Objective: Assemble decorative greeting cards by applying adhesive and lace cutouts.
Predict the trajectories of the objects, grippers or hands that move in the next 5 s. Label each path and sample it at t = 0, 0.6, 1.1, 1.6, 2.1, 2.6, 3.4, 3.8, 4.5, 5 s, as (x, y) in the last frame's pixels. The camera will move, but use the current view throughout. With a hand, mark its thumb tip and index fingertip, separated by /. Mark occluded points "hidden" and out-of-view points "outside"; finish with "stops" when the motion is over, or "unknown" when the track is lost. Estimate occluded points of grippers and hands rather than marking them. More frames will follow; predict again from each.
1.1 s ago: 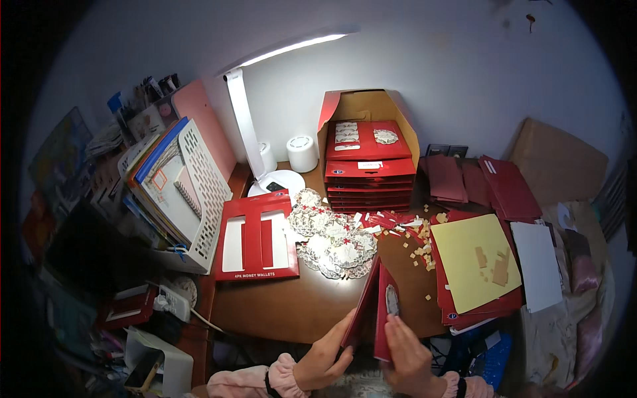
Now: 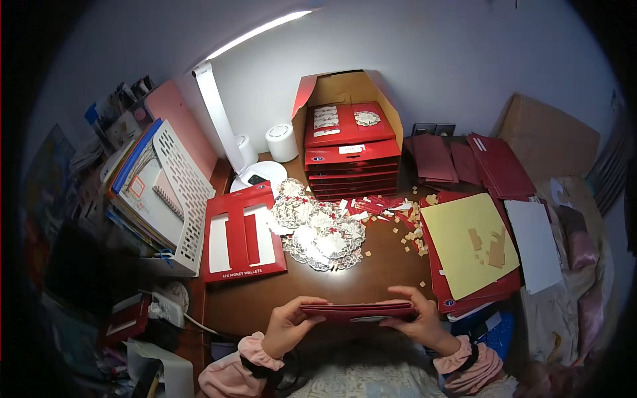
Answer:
stack of red decorated cards: (358, 311) (357, 312) (360, 309) (364, 310) (364, 314) (357, 312) (358, 314) (359, 316) (358, 318) (352, 323)
pair of plain red envelopes: (434, 158) (434, 158) (434, 158) (434, 158) (434, 158) (434, 158) (433, 147) (430, 151) (441, 246) (416, 300)
left hand: (320, 320)/(322, 299) (322, 318)/(324, 300) (323, 320)/(321, 299) (324, 322)/(327, 311) (321, 323)/(322, 315) (315, 320)/(317, 315) (316, 323)/(317, 316) (317, 328)/(318, 320) (316, 330)/(317, 322) (314, 332)/(316, 325)
right hand: (380, 320)/(384, 302) (378, 321)/(379, 298) (379, 322)/(387, 285) (380, 321)/(386, 289) (404, 324)/(415, 274) (453, 191)/(453, 177) (448, 170)/(444, 163) (448, 176)/(442, 171) (484, 238)/(484, 222) (466, 289)/(468, 289)

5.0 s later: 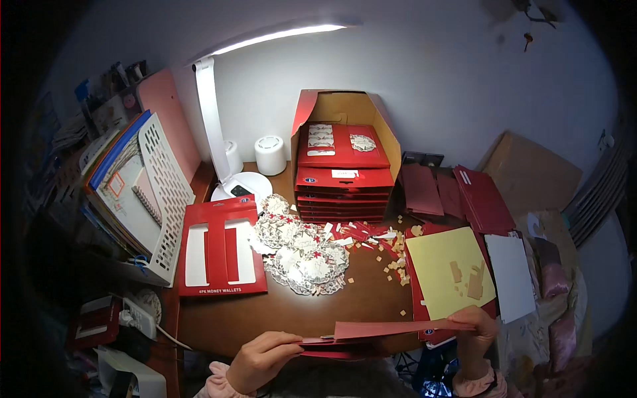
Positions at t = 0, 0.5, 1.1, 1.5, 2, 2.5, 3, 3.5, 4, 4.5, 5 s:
stack of red decorated cards: (333, 348) (336, 347) (317, 351) (309, 352) (340, 344) (332, 343) (347, 342) (343, 340) (344, 342) (344, 340) (336, 335)
pair of plain red envelopes: (400, 329) (401, 318) (373, 344) (377, 356) (425, 348) (387, 337) (351, 336) hidden hidden hidden hidden
left hand: (295, 355)/(297, 348) (294, 355)/(297, 348) (293, 356)/(296, 348) (292, 357)/(295, 349) (297, 357)/(298, 348) (297, 356)/(299, 349) (293, 352)/(308, 333) (289, 349)/(302, 330) (296, 350)/(307, 333) (290, 351)/(302, 339) (299, 365)/(311, 352)
right hand: (447, 320)/(450, 319) (446, 334)/(467, 327) (423, 362)/(430, 363) (430, 370)/(439, 364) (467, 328)/(463, 323) (437, 330)/(439, 328) (371, 364)/(392, 310) (360, 349)/(378, 305) (356, 349)/(354, 331) (356, 350)/(351, 329) (362, 340)/(360, 312)

